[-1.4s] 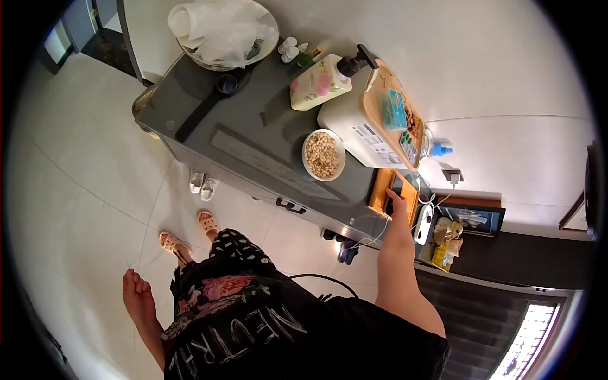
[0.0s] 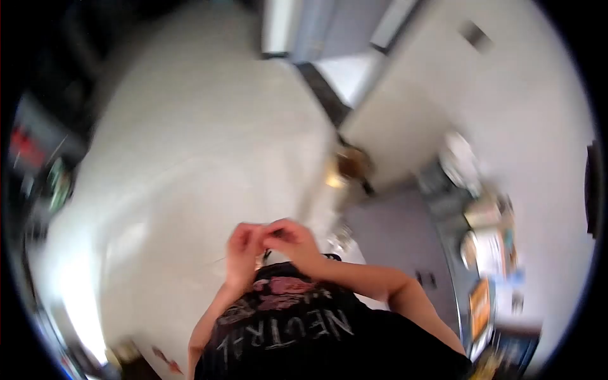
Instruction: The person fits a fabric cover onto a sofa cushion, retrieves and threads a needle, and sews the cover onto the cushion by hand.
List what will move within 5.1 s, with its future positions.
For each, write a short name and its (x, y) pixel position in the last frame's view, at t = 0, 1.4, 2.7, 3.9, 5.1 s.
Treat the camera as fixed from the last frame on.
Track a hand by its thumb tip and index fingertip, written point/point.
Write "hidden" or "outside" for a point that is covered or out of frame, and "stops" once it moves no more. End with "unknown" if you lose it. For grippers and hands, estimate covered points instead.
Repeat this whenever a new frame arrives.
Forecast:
left hand: (259, 228)/(261, 232) (41, 302)/(43, 301) unknown

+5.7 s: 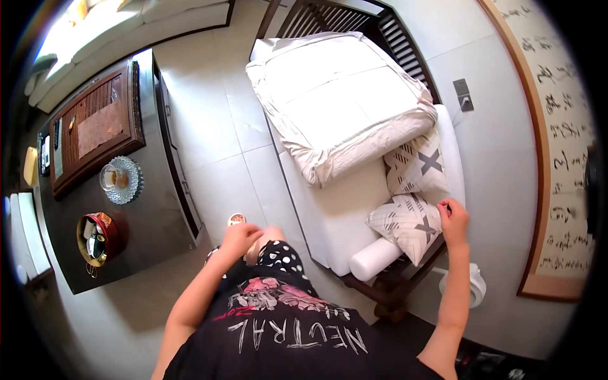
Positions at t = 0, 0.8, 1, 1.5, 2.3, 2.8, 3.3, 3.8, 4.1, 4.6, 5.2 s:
sewing needle with white thread: hidden hidden (329, 145) (341, 152) (331, 151) (324, 151) (322, 152) (320, 151) (321, 147) (323, 150) (329, 141)
foam sofa cushion with gray fabric cover: (340, 100) (334, 99) (334, 98) (338, 100) (332, 102) (331, 102) (332, 103) (332, 102) (331, 102) stops
left hand: (262, 234)/(258, 233) (317, 153)/(313, 153) (318, 151)/(313, 151) (320, 153)/(317, 152) (327, 159)/(314, 162) (320, 156)/(318, 155) (322, 154)/(322, 155) (321, 154)/(319, 152) (322, 153)/(321, 149) (320, 151)/(311, 144) (320, 153)/(314, 146)
right hand: (441, 207)/(443, 206) (333, 145)/(336, 144) (333, 144)/(335, 143) (335, 146)/(337, 144) (325, 148)/(325, 146) (326, 149)/(326, 146) (325, 150)/(325, 147) (323, 150)/(324, 147) (323, 142)/(323, 141) (326, 148)/(326, 144) (331, 137)/(330, 137)

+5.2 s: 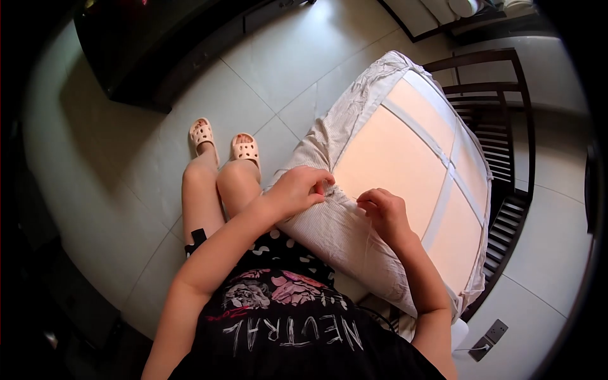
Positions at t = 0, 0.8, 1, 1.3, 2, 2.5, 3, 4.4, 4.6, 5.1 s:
sewing needle with white thread: (354, 202) (347, 190) (352, 189) (344, 190) (338, 186) (339, 185) (340, 184) (446, 222) (490, 240) hidden
foam sofa cushion with gray fabric cover: (407, 176) (395, 181) (392, 179) (391, 179) (387, 178) (386, 177) (386, 175) (388, 150) (406, 149) hidden
left hand: (323, 197)/(331, 179) (321, 200)/(334, 187) (321, 201)/(335, 185) (321, 200)/(335, 183) (322, 198)/(331, 189) stops
right hand: (365, 203)/(365, 202) (358, 191)/(356, 191) (363, 192)/(361, 191) (355, 194)/(349, 193) (353, 195)/(343, 192) (350, 196)/(339, 192) (346, 191)/(342, 190) (482, 205)/(477, 209) (533, 229)/(527, 229) unknown

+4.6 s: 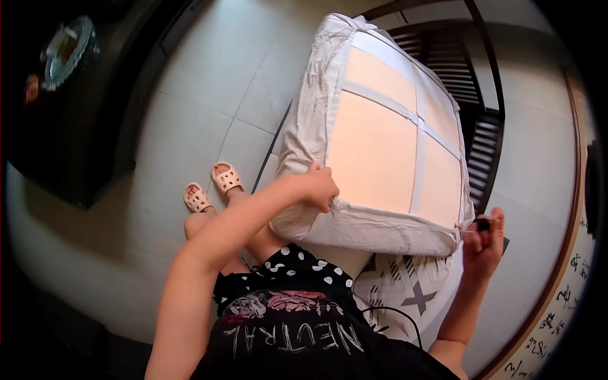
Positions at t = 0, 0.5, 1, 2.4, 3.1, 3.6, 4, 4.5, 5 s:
sewing needle with white thread: (465, 231) hidden hidden (332, 219) (337, 216) (340, 216) (338, 219) (340, 215) (344, 200)
foam sofa cushion with gray fabric cover: (382, 142) hidden hidden (401, 165) (400, 155) stops

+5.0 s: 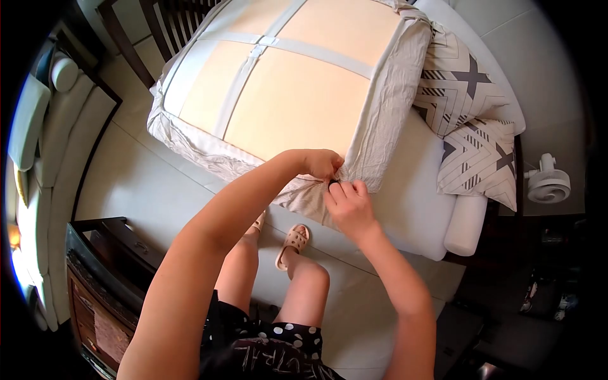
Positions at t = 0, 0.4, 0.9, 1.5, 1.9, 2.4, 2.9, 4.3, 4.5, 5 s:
sewing needle with white thread: (332, 182) (323, 185) (350, 284) (350, 295) (365, 287) (332, 188) (337, 175) (345, 195) (345, 193) (344, 185)
foam sofa cushion with gray fabric cover: (290, 95) (291, 90) (294, 93) (294, 99) (289, 105) (279, 106) (274, 112) (285, 102) stops
left hand: (333, 184)/(333, 178) (334, 186)/(335, 180) (340, 189)/(345, 180) (343, 186)/(344, 179) (323, 179)/(323, 163) (319, 203)/(319, 190) (306, 178)/(303, 171) (338, 181)/(327, 181) stops
right hand: (334, 199)/(334, 198) (319, 208)/(320, 204) (363, 315)/(363, 316) (377, 367)/(379, 366) (390, 281)/(388, 281) (338, 187)/(345, 186) (338, 176)/(345, 177) (349, 204)/(348, 204) (350, 201)/(349, 199) (355, 185)/(352, 186)

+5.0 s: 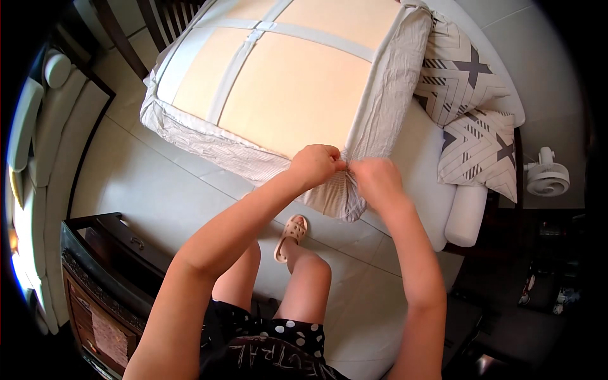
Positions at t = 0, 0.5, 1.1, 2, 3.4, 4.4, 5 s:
left hand: (345, 166)/(334, 165) (342, 169)/(330, 168) (331, 175)/(329, 168) (335, 173)/(336, 168) (324, 180)/(327, 171) stops
right hand: (359, 171)/(356, 173) (349, 168)/(352, 167) (350, 164)/(348, 158) (336, 190)/(335, 149) (352, 164)/(348, 161) (339, 181)/(336, 160) (333, 187)/(330, 151)

